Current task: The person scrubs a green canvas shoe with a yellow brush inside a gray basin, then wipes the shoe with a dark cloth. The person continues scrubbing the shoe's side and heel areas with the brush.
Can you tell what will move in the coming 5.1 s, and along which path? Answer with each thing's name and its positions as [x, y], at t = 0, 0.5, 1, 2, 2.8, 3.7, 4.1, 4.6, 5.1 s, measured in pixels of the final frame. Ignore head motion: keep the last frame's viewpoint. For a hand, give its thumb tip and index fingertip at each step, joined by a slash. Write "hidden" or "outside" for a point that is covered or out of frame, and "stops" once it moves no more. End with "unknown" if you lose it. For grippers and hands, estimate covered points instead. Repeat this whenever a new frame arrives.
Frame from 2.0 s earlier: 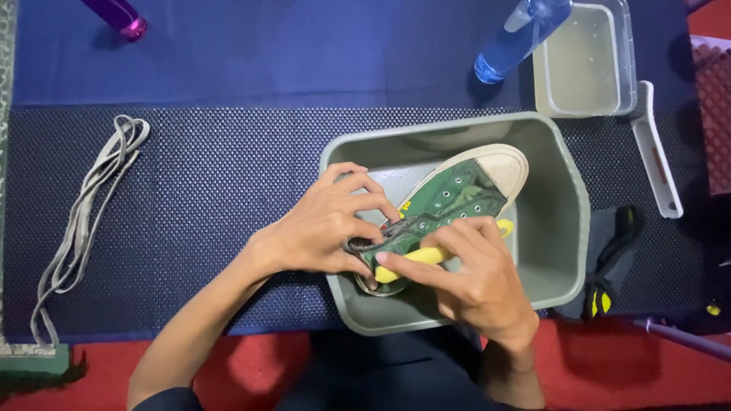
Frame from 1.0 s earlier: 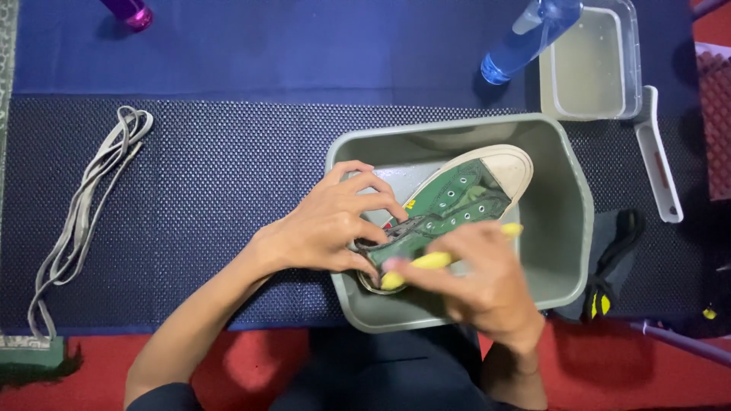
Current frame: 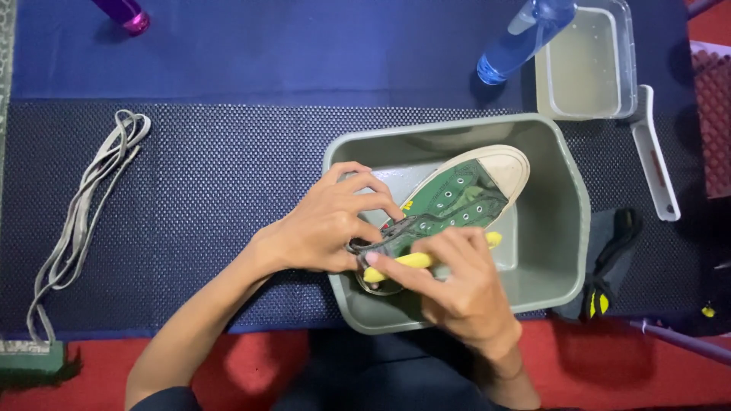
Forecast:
yellow brush: [432, 257] [442, 256] [443, 254] [451, 253] [496, 229] [494, 231] [465, 247] [461, 248] [472, 241]
left hand: [377, 259]/[372, 248] [379, 278]/[376, 244] [383, 277]/[390, 241] [386, 292]/[398, 242] [389, 291]/[414, 226] [389, 289]/[414, 226] [390, 289]/[418, 228] [388, 294]/[402, 235] [390, 292]/[380, 248]
right hand: [413, 266]/[375, 258] [441, 269]/[390, 255] [446, 277]/[390, 253] [443, 264]/[402, 249] [468, 230]/[443, 219] [462, 247]/[440, 224] [448, 252]/[412, 246] [467, 261]/[410, 245] [466, 246]/[421, 237]

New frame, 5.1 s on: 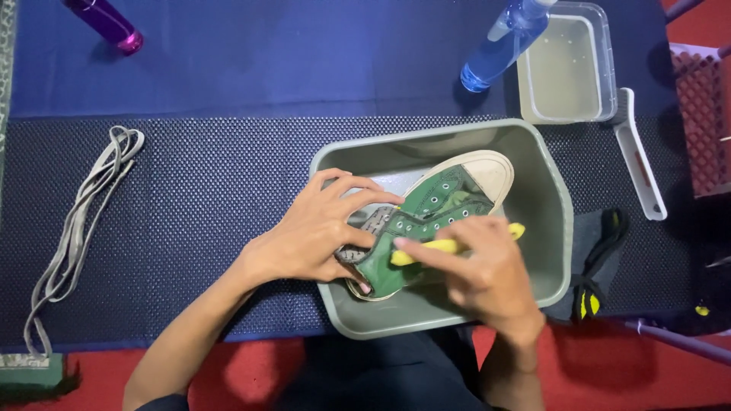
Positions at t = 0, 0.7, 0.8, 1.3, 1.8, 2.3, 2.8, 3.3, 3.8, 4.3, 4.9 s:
green canvas shoe: [428, 223] [427, 222] [425, 222] [425, 222] [426, 222] [425, 222] [421, 224] [411, 220] stops
yellow brush: [456, 244] [424, 266] [446, 245] [447, 248] [450, 244] [453, 247] [442, 234] [440, 194] [425, 187] [424, 180] [399, 238]
left hand: [376, 297]/[366, 254] [368, 284]/[347, 265] [378, 292]/[339, 262] [378, 288]/[360, 261] [379, 287]/[356, 259] [371, 293]/[352, 256] [361, 282]/[355, 252] [361, 248]/[352, 232] [374, 215]/[360, 226] [373, 200]/[367, 219] [376, 199]/[358, 212]
right hand: [451, 250]/[404, 241] [429, 273]/[369, 270] [435, 254]/[395, 243] [435, 251]/[395, 244] [445, 244]/[398, 238] [449, 252]/[402, 244] [418, 247]/[378, 254] [418, 202]/[369, 222] [402, 195]/[359, 212] [415, 194]/[352, 208] [384, 253]/[340, 268]

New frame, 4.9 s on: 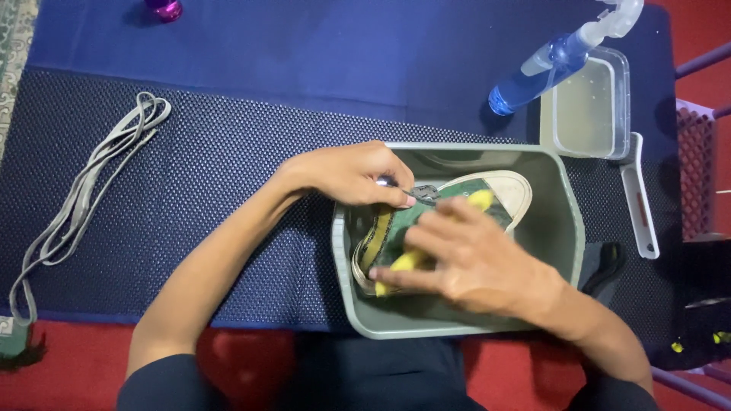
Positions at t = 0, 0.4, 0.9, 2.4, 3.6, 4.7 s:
yellow brush: [433, 243] [459, 207] [468, 200] [484, 203] [503, 197] [461, 223]
left hand: [410, 202]/[390, 213] [409, 204]/[393, 211] [405, 204]/[396, 216] [404, 204]/[383, 209] [392, 205]/[383, 206] [405, 201]/[389, 208]
right hand: [415, 256]/[371, 265] [461, 212]/[395, 225] [463, 202]/[404, 211] [474, 210]/[423, 216] [480, 201]/[437, 199] [439, 231]/[401, 243]

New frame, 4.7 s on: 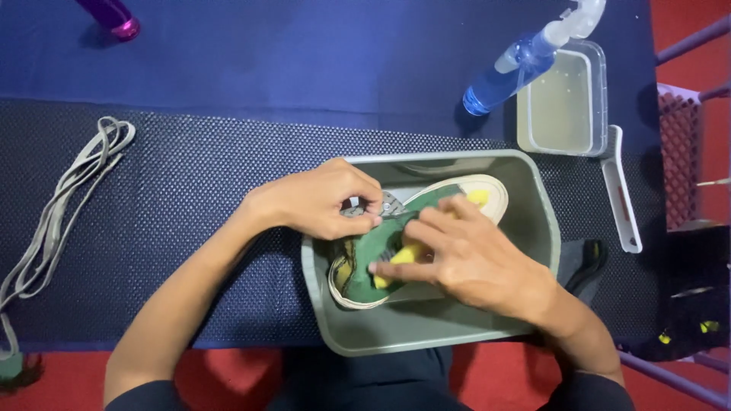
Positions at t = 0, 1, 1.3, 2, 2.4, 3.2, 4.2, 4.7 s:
yellow brush: [429, 240] [385, 280] [381, 279] [381, 281] [390, 275] [409, 248] [434, 214] [411, 247]
left hand: [374, 219]/[358, 227] [399, 202]/[378, 205] stops
right hand: [408, 249]/[370, 263] [346, 303]/[321, 291] [344, 297]/[319, 292] [338, 299]/[328, 292] [360, 280]/[331, 278] [396, 256]/[350, 257] [415, 215]/[373, 215] [388, 257]/[351, 259]

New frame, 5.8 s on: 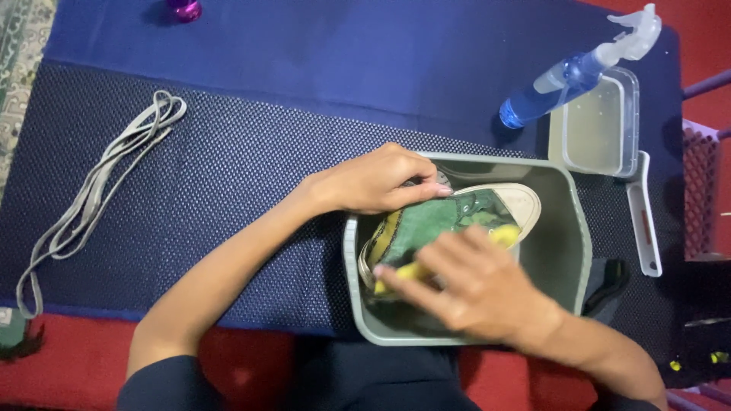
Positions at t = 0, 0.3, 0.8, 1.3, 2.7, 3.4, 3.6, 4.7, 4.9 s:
yellow brush: [445, 260] [436, 274] [445, 264] [468, 247] [462, 260] [462, 268] [460, 274] [457, 241] [455, 251]
right hand: [405, 277]/[380, 265] [402, 288]/[373, 282] [413, 284]/[383, 275] [449, 251]/[401, 250] [428, 276]/[395, 271] [427, 285]/[399, 281] [433, 293]/[400, 291] [430, 257]/[397, 256] [424, 265]/[391, 266]

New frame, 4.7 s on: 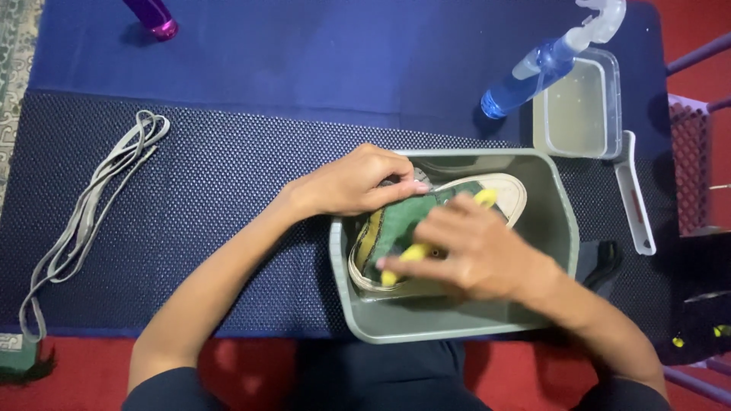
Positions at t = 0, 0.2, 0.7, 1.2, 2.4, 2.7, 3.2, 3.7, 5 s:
yellow brush: [437, 237] [436, 248] [449, 235] [456, 235] [446, 260] [467, 232] [456, 248] [454, 239] [454, 241]
left hand: [424, 191]/[404, 198] [423, 192]/[400, 199] [423, 190]/[399, 198] [422, 189]/[403, 196] [423, 190]/[400, 197] [421, 189]/[400, 198] [425, 193]/[394, 200] [419, 200]/[403, 202] [400, 199]/[381, 190]
right hand: [412, 255]/[379, 256] [407, 264]/[374, 267] [428, 246]/[390, 250] [433, 248]/[395, 247] [417, 277]/[388, 281] [465, 251]/[410, 247] [435, 266]/[397, 266] [450, 253]/[399, 259] [438, 256]/[404, 265]

